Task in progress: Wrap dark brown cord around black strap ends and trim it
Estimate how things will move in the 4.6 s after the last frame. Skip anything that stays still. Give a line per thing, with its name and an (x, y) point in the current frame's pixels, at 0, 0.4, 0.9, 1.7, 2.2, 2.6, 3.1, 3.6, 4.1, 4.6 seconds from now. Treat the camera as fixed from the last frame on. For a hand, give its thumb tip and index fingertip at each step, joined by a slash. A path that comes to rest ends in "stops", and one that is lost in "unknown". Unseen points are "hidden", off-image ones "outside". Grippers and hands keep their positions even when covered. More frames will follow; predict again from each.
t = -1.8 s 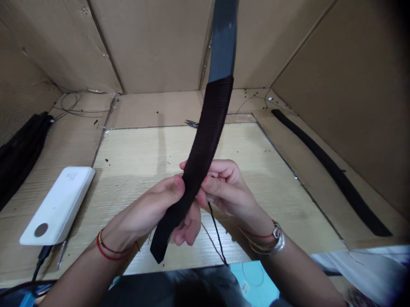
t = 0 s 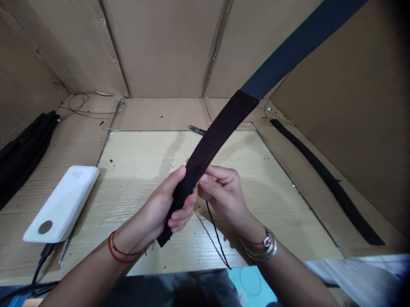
black strap with cord-wrapped middle: (211, 143) (211, 144) (211, 146) (201, 139) (204, 153) (206, 155) (204, 159) (203, 166) (189, 169) (181, 174)
dark brown cord: (215, 227) (215, 226) (214, 226) (214, 224) (212, 229) (216, 229) (211, 229) (213, 234) (210, 235) (207, 238)
left hand: (186, 164)/(187, 204) (187, 164)/(188, 207) (198, 174)/(186, 213) (195, 171)/(198, 193) (189, 171)/(192, 217) (198, 172)/(202, 206) (197, 172)/(196, 215) (183, 159)/(199, 209) (194, 169)/(206, 177) (188, 165)/(198, 172)
right hand: (197, 176)/(187, 169) (197, 175)/(186, 172) (196, 182)/(183, 170) (199, 169)/(189, 170) (200, 180)/(183, 178) (199, 182)/(189, 186) (198, 195)/(189, 203) (194, 203)/(187, 211) (182, 211)/(183, 214) (176, 220)/(190, 214)

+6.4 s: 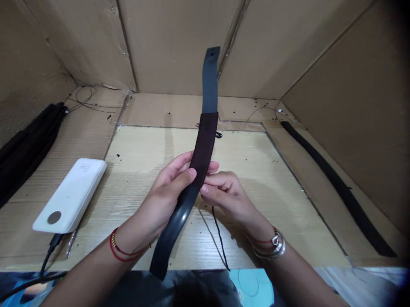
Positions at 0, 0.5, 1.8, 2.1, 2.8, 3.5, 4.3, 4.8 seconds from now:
black strap with cord-wrapped middle: (201, 156) (190, 159) (191, 158) (191, 159) (183, 149) (190, 154) (184, 151) (180, 157)
dark brown cord: (218, 231) (216, 234) (215, 232) (219, 241) (221, 226) (219, 232) (217, 230) (216, 230)
left hand: (201, 164)/(209, 154) (200, 164)/(209, 170) (191, 155)/(205, 165) (202, 165)/(209, 166) (195, 157)/(199, 152) (191, 161)/(202, 159) (189, 153)/(201, 154) (190, 155)/(197, 159)
right hand: (199, 186)/(209, 203) (192, 194)/(210, 210) (198, 189)/(200, 196) (202, 191)/(199, 199) (197, 180)/(195, 183) (195, 183)/(202, 193) (191, 179)/(191, 184) (194, 177)/(203, 197)

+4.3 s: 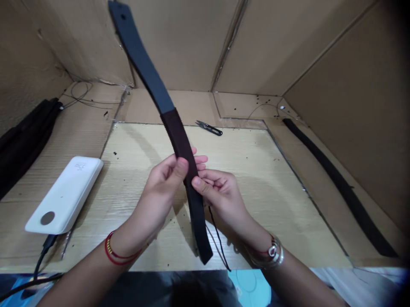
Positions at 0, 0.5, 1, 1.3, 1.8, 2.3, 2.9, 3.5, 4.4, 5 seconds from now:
black strap with cord-wrapped middle: (183, 149) (179, 156) (177, 158) (188, 166) (195, 157) (190, 157) (195, 158) (189, 160) (189, 159) (192, 166)
dark brown cord: (217, 233) (216, 233) (216, 230) (221, 239) (225, 243) (205, 186) (222, 246) (220, 240) (220, 242) (224, 245)
left hand: (188, 152)/(201, 153) (190, 154)/(197, 157) (188, 154)/(193, 157) (189, 156)/(203, 159) (194, 157)/(214, 156) (204, 165)/(204, 154) (193, 161)/(209, 151) (192, 161)/(206, 159) (186, 159)/(208, 159) (196, 158)/(220, 167)
right hand: (190, 179)/(190, 184) (193, 177)/(202, 197) (193, 174)/(190, 184) (197, 176)/(203, 197) (201, 186)/(203, 197) (202, 179)/(202, 195) (205, 177)/(213, 195) (208, 173)/(207, 195) (202, 181)/(198, 195) (207, 190)/(201, 195)

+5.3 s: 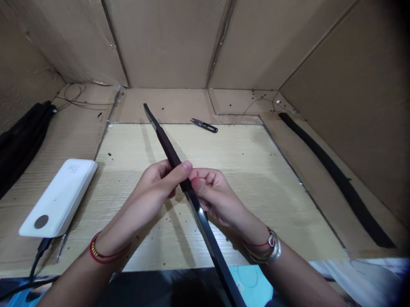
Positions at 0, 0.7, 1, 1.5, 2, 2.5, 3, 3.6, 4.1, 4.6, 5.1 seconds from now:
black strap with cord-wrapped middle: (177, 166) (173, 163) (177, 163) (171, 160) (169, 167) (174, 159) (183, 141) (203, 123) (201, 130) (220, 145) (205, 137)
dark brown cord: (194, 183) (211, 241) (212, 252) (215, 250) (208, 213) (214, 211) (217, 216) (221, 219) (219, 222) (225, 230) (218, 222)
left hand: (190, 160)/(193, 174) (187, 161)/(188, 154) (189, 164)/(198, 163) (183, 163)/(179, 143) (182, 159)/(177, 147) (179, 157)/(184, 134) (203, 177)/(206, 161) (194, 172)/(191, 157) (192, 169)/(192, 156) (180, 161)/(213, 153) (193, 162)/(195, 190)
right hand: (189, 178)/(193, 189) (187, 174)/(187, 188) (194, 176)/(193, 197) (188, 174)/(184, 187) (184, 178)/(190, 193) (189, 177)/(196, 191) (197, 162)/(195, 171) (205, 171)/(206, 174) (199, 171)/(201, 175) (205, 185)/(197, 176) (197, 170)/(199, 169)

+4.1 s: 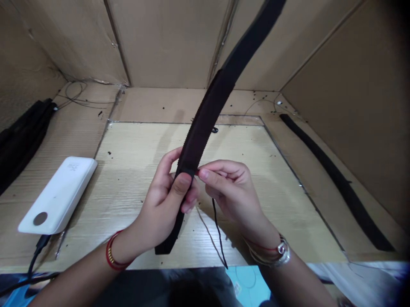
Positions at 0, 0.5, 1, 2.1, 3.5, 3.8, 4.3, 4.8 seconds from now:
black strap with cord-wrapped middle: (201, 130) (219, 144) (205, 136) (207, 136) (218, 134) (207, 130) (212, 128) (214, 131)
dark brown cord: (217, 222) (223, 230) (216, 221) (227, 220) (220, 225) (219, 222) (220, 220) (216, 226)
left hand: (191, 169)/(191, 156) (179, 161)/(212, 152) (192, 161)/(194, 189) (202, 171)/(203, 189) (196, 166)/(198, 188) (192, 161)/(195, 182) (191, 160)/(194, 192) (186, 163)/(188, 210)
right hand: (198, 171)/(200, 175) (203, 184)/(196, 175) (195, 170)/(198, 169) (203, 166)/(209, 166) (202, 166)/(194, 170) (198, 165)/(195, 169) (200, 166)/(200, 170) (199, 173)/(190, 164)

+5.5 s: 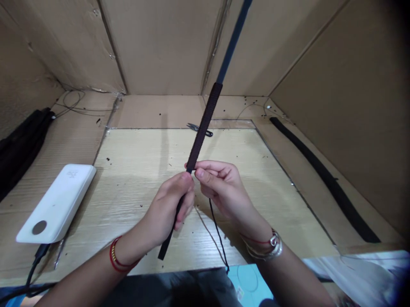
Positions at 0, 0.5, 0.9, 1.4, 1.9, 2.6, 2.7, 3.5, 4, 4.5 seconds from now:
black strap with cord-wrapped middle: (201, 134) (201, 135) (197, 134) (202, 138) (201, 140) (219, 144) (237, 151) (193, 139) (182, 133) (184, 136)
dark brown cord: (216, 224) (216, 224) (217, 220) (212, 225) (214, 225) (219, 232) (223, 238) (219, 227) stops
left hand: (191, 168)/(192, 194) (190, 166)/(197, 188) (186, 164)/(193, 190) (187, 170)/(191, 209) (192, 168)/(195, 189) (188, 174)/(195, 217) (193, 180)/(192, 230) (180, 158)/(195, 193) (178, 157)/(187, 182) (174, 155)/(186, 198)
right hand: (193, 170)/(189, 169) (194, 170)/(194, 184) (196, 167)/(192, 176) (194, 178)/(183, 165) (192, 169)/(189, 172) (200, 187)/(187, 170) (208, 201)/(188, 174) (183, 174)/(190, 170) (185, 177)/(192, 187) (186, 176)/(197, 183)

